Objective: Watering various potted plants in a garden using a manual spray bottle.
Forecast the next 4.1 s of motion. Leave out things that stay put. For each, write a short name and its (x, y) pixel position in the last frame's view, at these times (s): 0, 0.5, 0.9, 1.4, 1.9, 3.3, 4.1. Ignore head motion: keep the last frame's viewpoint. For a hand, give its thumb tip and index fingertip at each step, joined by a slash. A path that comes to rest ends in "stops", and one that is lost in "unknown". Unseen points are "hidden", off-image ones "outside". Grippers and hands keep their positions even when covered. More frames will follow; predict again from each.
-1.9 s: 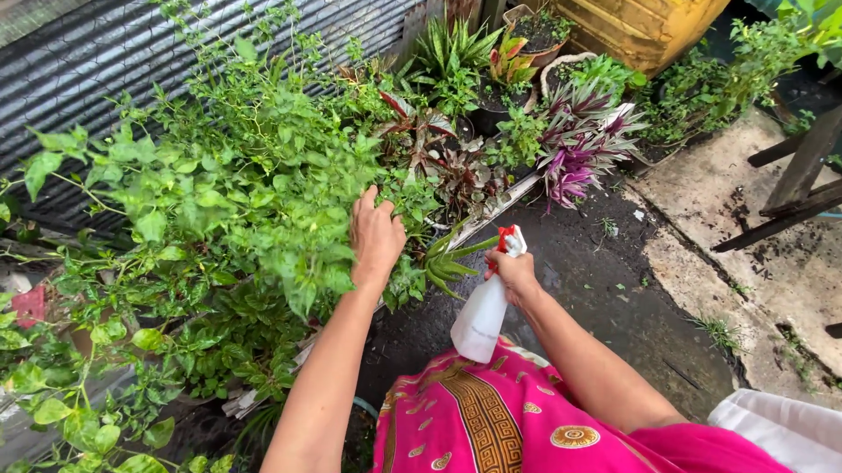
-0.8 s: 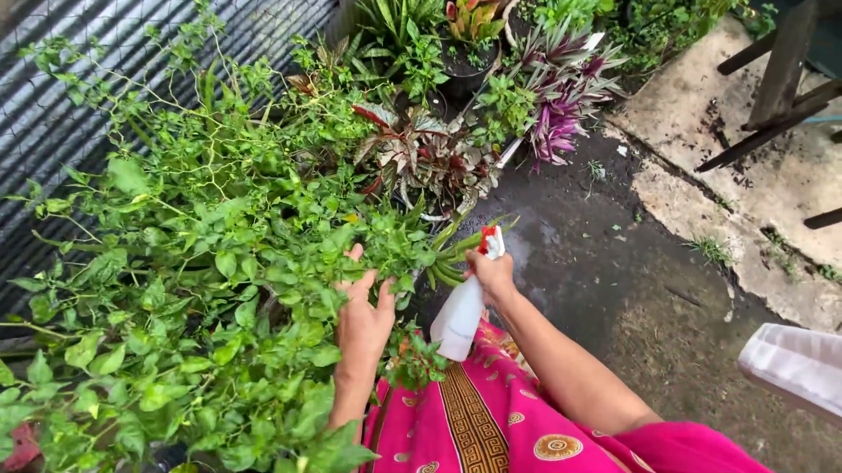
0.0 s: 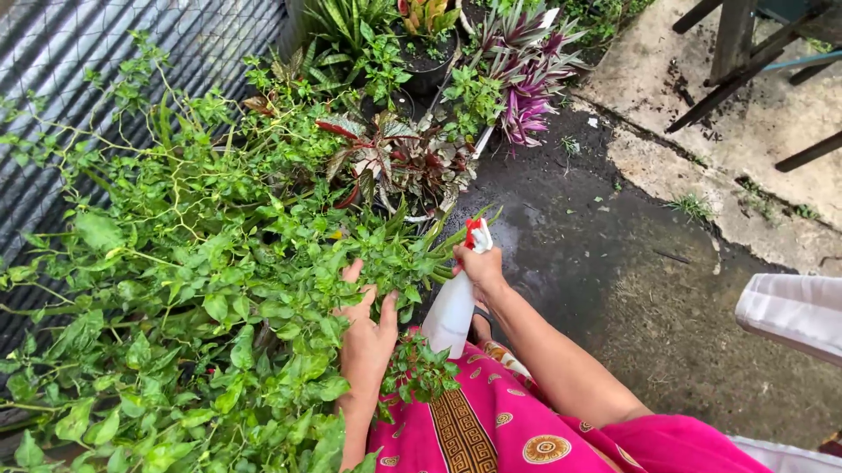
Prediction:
white spray bottle with red nozzle: (457, 294) (465, 297) (504, 271) (517, 251) (517, 238) (498, 232) (500, 233)
left hand: (394, 298)/(382, 289) (429, 315)/(410, 298) (534, 280)/(523, 251) (445, 203)/(440, 199) (431, 204)/(428, 198) (412, 187)/(413, 191) (411, 194)/(413, 197)
right hand: (458, 251)/(459, 250) (462, 257)/(464, 256) (483, 246)/(483, 241) (494, 224)/(494, 222) (490, 216)/(486, 206) (472, 212)/(470, 205) (473, 209)/(471, 202)

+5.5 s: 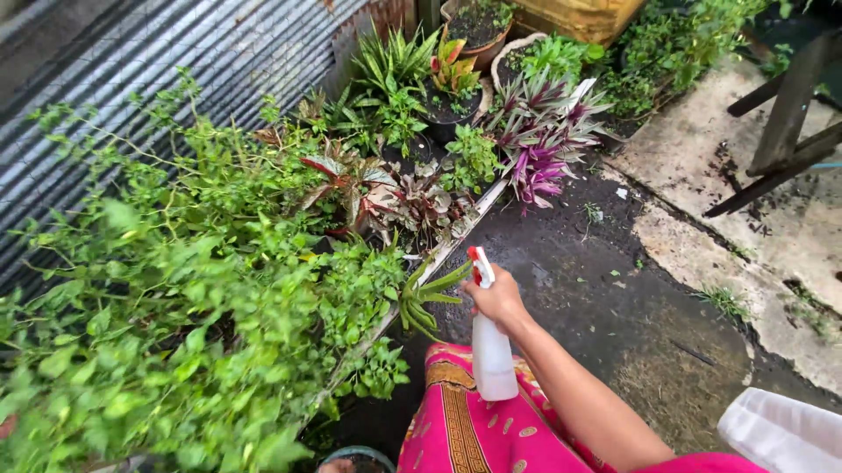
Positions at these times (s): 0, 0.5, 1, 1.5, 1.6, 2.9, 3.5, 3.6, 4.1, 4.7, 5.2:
white spray bottle with red nozzle: (489, 331) (507, 352) (505, 372) (494, 344) (497, 339) (511, 300) (507, 304) (506, 303) (503, 302) stops
right hand: (460, 287)/(471, 284) (482, 302)/(492, 298) (487, 324)/(492, 318) (475, 290)/(484, 287) (477, 285)/(486, 282) (506, 254)/(509, 249) stops

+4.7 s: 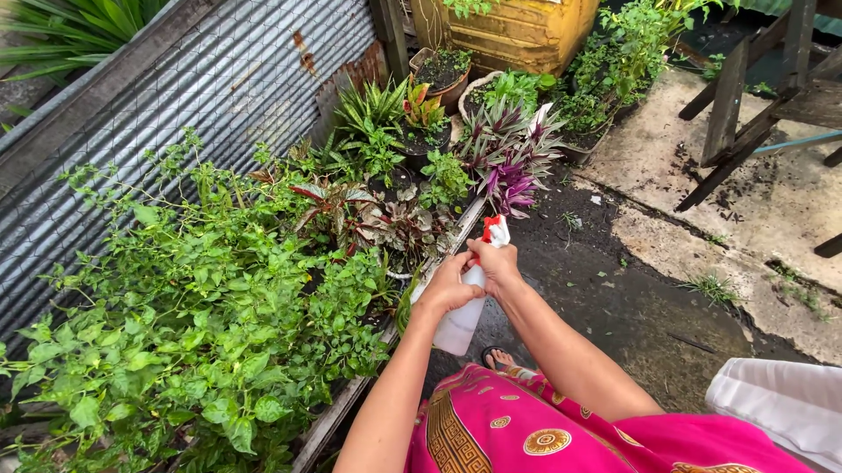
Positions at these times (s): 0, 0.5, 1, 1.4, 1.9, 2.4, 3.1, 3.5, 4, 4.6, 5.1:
white spray bottle with red nozzle: (468, 292) (465, 290) (463, 280) (452, 274) (448, 274) (448, 274) (448, 269) (451, 268) (451, 268) (449, 267) (459, 273)
left hand: (483, 296)/(475, 258) (482, 294)/(473, 255) (476, 287)/(465, 253) (467, 276)/(448, 245) (462, 275)/(444, 241) (462, 275)/(443, 240) (460, 275)/(443, 237) (464, 275)/(447, 237) (464, 273)/(446, 235) (462, 271)/(445, 234) (410, 237)/(401, 221)
right hand: (472, 243)/(476, 247) (466, 241)/(470, 244) (450, 237)/(456, 236) (432, 231)/(436, 229) (432, 229)/(435, 229) (433, 227)/(436, 227) (436, 221)/(437, 225) (437, 222)/(438, 225) (436, 221)/(437, 223) (433, 223)/(436, 221) (422, 245)/(424, 233)

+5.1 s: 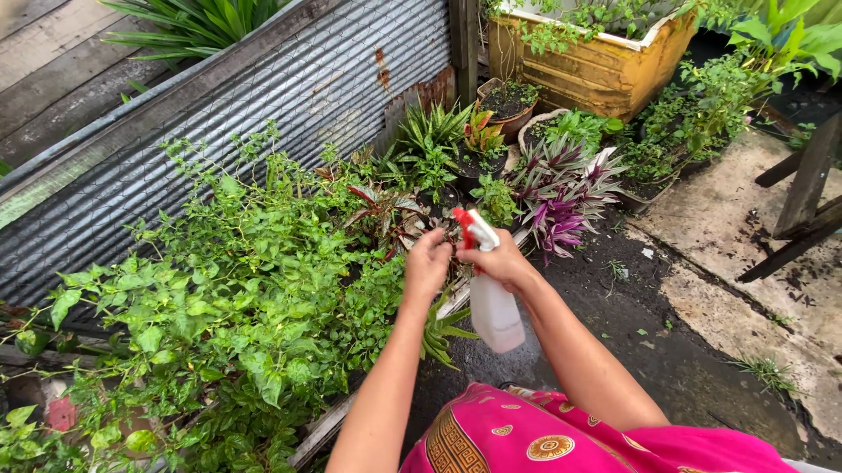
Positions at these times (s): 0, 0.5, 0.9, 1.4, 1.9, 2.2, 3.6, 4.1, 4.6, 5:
white spray bottle with red nozzle: (489, 286) (512, 294) (514, 296) (514, 286) (514, 272) (505, 269) (505, 251) (498, 249) (489, 245) (487, 244)
left hand: (448, 245)/(441, 229) (419, 225)/(413, 214) (424, 226)/(419, 213) (420, 233)/(427, 228) (423, 267)/(428, 260) (440, 304)/(443, 298) unknown
right hand: (458, 254)/(461, 243) (474, 280)/(471, 271) (474, 281)/(474, 274) (474, 259)/(475, 248) (499, 227)/(507, 223) (499, 219)/(509, 217) (505, 201)/(509, 204) (500, 195)/(507, 199) (489, 191)/(499, 197) (487, 191)/(502, 199)

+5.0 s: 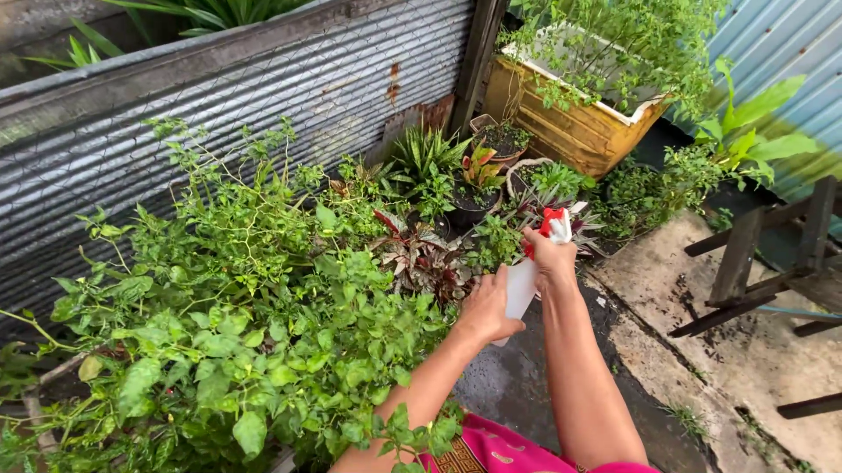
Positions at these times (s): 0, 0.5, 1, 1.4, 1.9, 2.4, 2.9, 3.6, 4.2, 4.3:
white spray bottle with red nozzle: (522, 279) (526, 282) (522, 287) (524, 288) (524, 291) (522, 291) (523, 293) stops
left hand: (521, 325)/(502, 268) (519, 329)/(502, 272) (515, 332)/(498, 275) (514, 333)/(499, 276) (515, 336)/(500, 278) (514, 336)/(499, 279) (517, 338)/(501, 281) (518, 342)/(502, 283) stops
right hand: (527, 227)/(537, 237) (525, 231)/(533, 239) (522, 234)/(534, 242) (525, 234)/(535, 240) (525, 237)/(535, 241) (523, 236)/(532, 241) (525, 237)/(534, 243) (528, 243)/(537, 248) stops

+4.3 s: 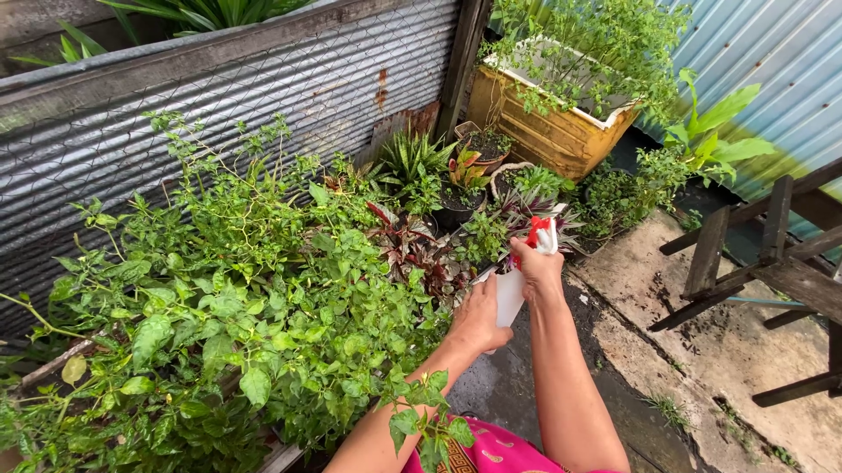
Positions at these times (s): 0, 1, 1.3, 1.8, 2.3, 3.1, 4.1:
right hand: (513, 239)/(520, 243) (517, 240)/(522, 247) (512, 239)/(515, 246) (504, 240)/(510, 245) (502, 241)/(508, 244) (509, 246)/(523, 225) (518, 239)/(526, 235)

